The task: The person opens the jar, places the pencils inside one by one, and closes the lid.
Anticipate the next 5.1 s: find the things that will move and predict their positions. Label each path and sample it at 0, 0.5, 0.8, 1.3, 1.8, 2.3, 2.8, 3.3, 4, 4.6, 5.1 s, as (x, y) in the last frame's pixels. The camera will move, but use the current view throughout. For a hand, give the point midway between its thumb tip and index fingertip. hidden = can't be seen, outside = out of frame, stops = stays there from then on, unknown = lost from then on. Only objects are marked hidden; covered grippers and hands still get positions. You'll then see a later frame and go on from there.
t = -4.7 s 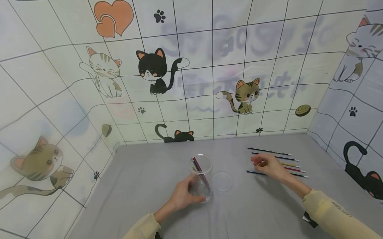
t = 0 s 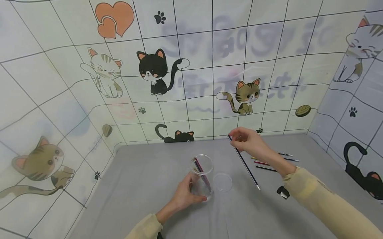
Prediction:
dark blue pencil: (244, 163) (230, 153) (223, 148) (214, 141) (208, 136) (203, 136) (200, 143) (197, 155) (198, 166) (199, 168) (203, 175)
right hand: (233, 140) (220, 129) (215, 123) (208, 115) (205, 110) (201, 110) (198, 119) (195, 133) (195, 141) (194, 145) (194, 148)

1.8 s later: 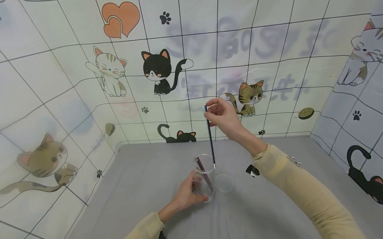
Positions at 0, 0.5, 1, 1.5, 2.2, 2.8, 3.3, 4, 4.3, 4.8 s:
dark blue pencil: (211, 137) (206, 137) (203, 143) (200, 156) (201, 166) (201, 168) (205, 175) stops
right hand: (208, 111) (205, 110) (201, 119) (198, 133) (198, 142) (197, 145) (197, 148) (216, 140) (222, 141) (232, 141)

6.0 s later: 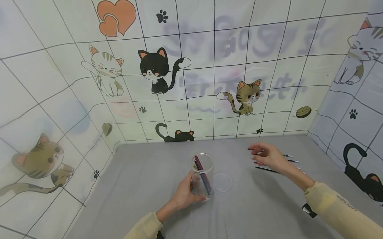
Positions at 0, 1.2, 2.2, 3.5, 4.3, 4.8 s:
black pencil: (281, 173) (281, 173) (281, 173) (276, 170) (267, 167) (255, 162)
right hand: (254, 153) (260, 161) (261, 164) (260, 167) (255, 154) (250, 147)

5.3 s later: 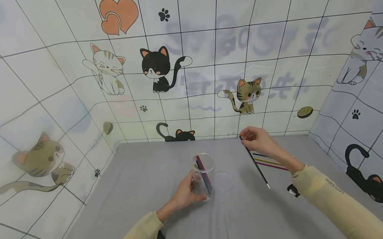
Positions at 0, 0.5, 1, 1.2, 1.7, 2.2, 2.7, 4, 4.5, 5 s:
black pencil: (255, 162) (244, 157) (227, 147) (221, 141) (210, 135) (205, 144) (200, 156) (200, 167) (201, 169) (202, 177)
right hand: (244, 140) (235, 131) (223, 120) (219, 114) (213, 108) (206, 118) (201, 131) (198, 145) (198, 148) (201, 145)

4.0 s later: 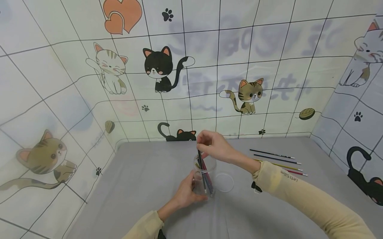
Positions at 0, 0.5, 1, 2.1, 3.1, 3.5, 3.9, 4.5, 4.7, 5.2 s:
black pencil: (202, 167) (202, 169) (203, 177) stops
right hand: (200, 146) (200, 149) (203, 145) (244, 146) (261, 152) (264, 156) (265, 158) (265, 160) stops

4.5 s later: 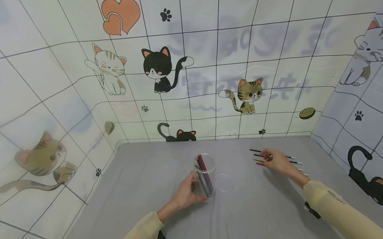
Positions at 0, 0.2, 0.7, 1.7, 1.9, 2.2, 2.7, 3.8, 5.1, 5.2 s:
red pencil: (282, 169) (282, 169) (282, 169) (282, 169) (282, 170) (280, 170) (277, 169) (256, 158) (226, 144) (223, 142)
right hand: (265, 160) (265, 161) (264, 161) (264, 165) (264, 166) (262, 164) (260, 156) (245, 139) (219, 120) (217, 119)

